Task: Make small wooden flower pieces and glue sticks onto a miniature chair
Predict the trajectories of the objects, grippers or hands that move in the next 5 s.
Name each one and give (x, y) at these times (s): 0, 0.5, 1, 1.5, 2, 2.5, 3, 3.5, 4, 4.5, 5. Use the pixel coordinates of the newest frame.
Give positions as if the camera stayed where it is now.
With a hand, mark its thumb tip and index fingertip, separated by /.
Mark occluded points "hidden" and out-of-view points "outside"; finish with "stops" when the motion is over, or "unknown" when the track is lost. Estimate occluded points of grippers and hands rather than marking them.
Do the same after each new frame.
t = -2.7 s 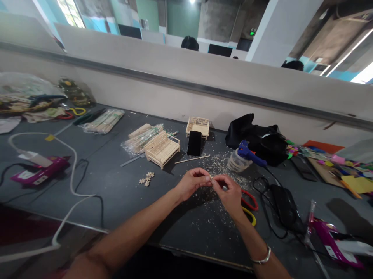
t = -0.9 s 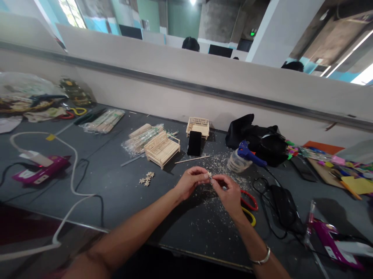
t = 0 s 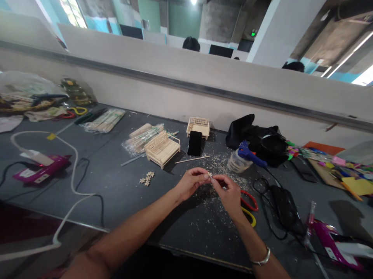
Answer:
right hand: (213, 179)/(211, 180) (213, 179)/(211, 181) (214, 179)/(212, 183) (214, 179)/(213, 180) (214, 179)/(213, 180) (213, 178)/(212, 178) (213, 179)/(210, 177) (216, 179)/(213, 176) (223, 174)/(223, 188) (215, 177)/(213, 178) (215, 177)/(213, 180)

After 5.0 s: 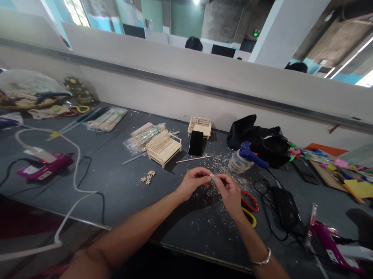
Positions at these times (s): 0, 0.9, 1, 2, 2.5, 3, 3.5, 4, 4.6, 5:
small wooden flower piece: (213, 176) (207, 169) (206, 168) (213, 178) (228, 203) (227, 202) (217, 180) (212, 177) stops
left hand: (215, 178)/(211, 177) (208, 169)/(207, 171) (209, 170)/(207, 169) (214, 177)/(211, 179) (210, 171)/(206, 172) (209, 169)/(204, 172) (212, 173)/(211, 173) (214, 176)/(212, 176) stops
right hand: (216, 177)/(214, 180) (218, 177)/(216, 179) (218, 177)/(216, 179) (216, 178)/(213, 179) (224, 174)/(221, 176) (228, 201)/(225, 202) (219, 178)/(215, 182) (212, 176)/(209, 180) stops

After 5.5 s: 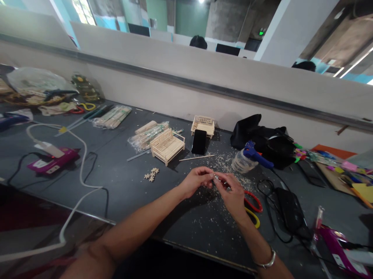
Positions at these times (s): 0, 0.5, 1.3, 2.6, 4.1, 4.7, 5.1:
small wooden flower piece: (215, 177) (214, 178) (203, 172) (210, 182) stops
left hand: (217, 175)/(213, 176) (217, 177)/(214, 177) (204, 167)/(201, 167) (213, 181)/(209, 180) (213, 182)/(209, 178) (213, 183)/(210, 184) (212, 182)/(208, 184)
right hand: (217, 179)/(213, 174) (215, 179)/(212, 176) (220, 176)/(217, 173) (209, 183)/(207, 185) (214, 181)/(214, 188) (213, 182)/(214, 188) (232, 175)/(230, 188)

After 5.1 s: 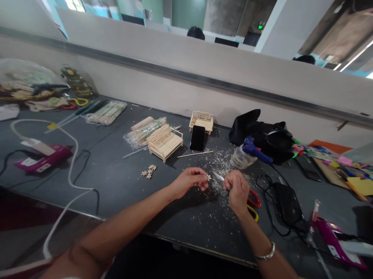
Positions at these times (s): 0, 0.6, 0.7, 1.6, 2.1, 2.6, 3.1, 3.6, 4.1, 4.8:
small wooden flower piece: (209, 177) (206, 170) (204, 168) (210, 174) (209, 176) (211, 179) (199, 169) (205, 173) (205, 175) (149, 172)
left hand: (211, 177)/(207, 180) (208, 172)/(204, 171) (206, 170)/(203, 170) (209, 172)/(208, 174) (211, 174)/(206, 179) (214, 181)/(208, 182) (200, 170)/(198, 172) (205, 175)/(203, 177) (205, 173)/(203, 177) (147, 170)/(148, 175)
right hand: (231, 170)/(229, 183) (221, 173)/(220, 183) (234, 170)/(232, 184) (215, 176)/(213, 178) (219, 174)/(218, 176) (213, 178)/(212, 182) (227, 170)/(225, 179) (214, 176)/(213, 170) (212, 177)/(210, 183) (213, 176)/(211, 181)

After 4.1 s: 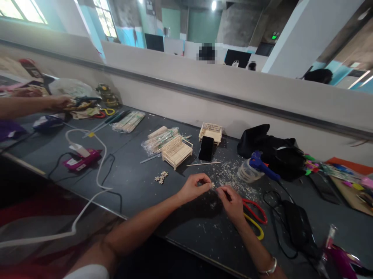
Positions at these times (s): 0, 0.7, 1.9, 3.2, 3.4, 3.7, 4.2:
small wooden flower piece: (212, 185) (161, 177) hidden hidden hidden hidden hidden
miniature wooden stick chair: (177, 151) (177, 151) (174, 149) (196, 182) (195, 181) (197, 174) (192, 167)
scissors with red and yellow handles: (245, 208) (245, 208) (241, 205) (238, 219) (239, 216) (251, 207) (251, 207)
left hand: (212, 184)/(210, 187) (160, 176)/(160, 180) (157, 150)/(162, 149) (180, 185)/(186, 177) (181, 187)/(186, 177) (178, 174)/(184, 165) (173, 169)/(179, 160)
right hand: (218, 188)/(216, 193) (219, 187)/(217, 191) (235, 196)/(233, 191) (244, 228)/(236, 213) (247, 226)/(239, 212) (197, 243)/(194, 212) (188, 195)/(194, 178)

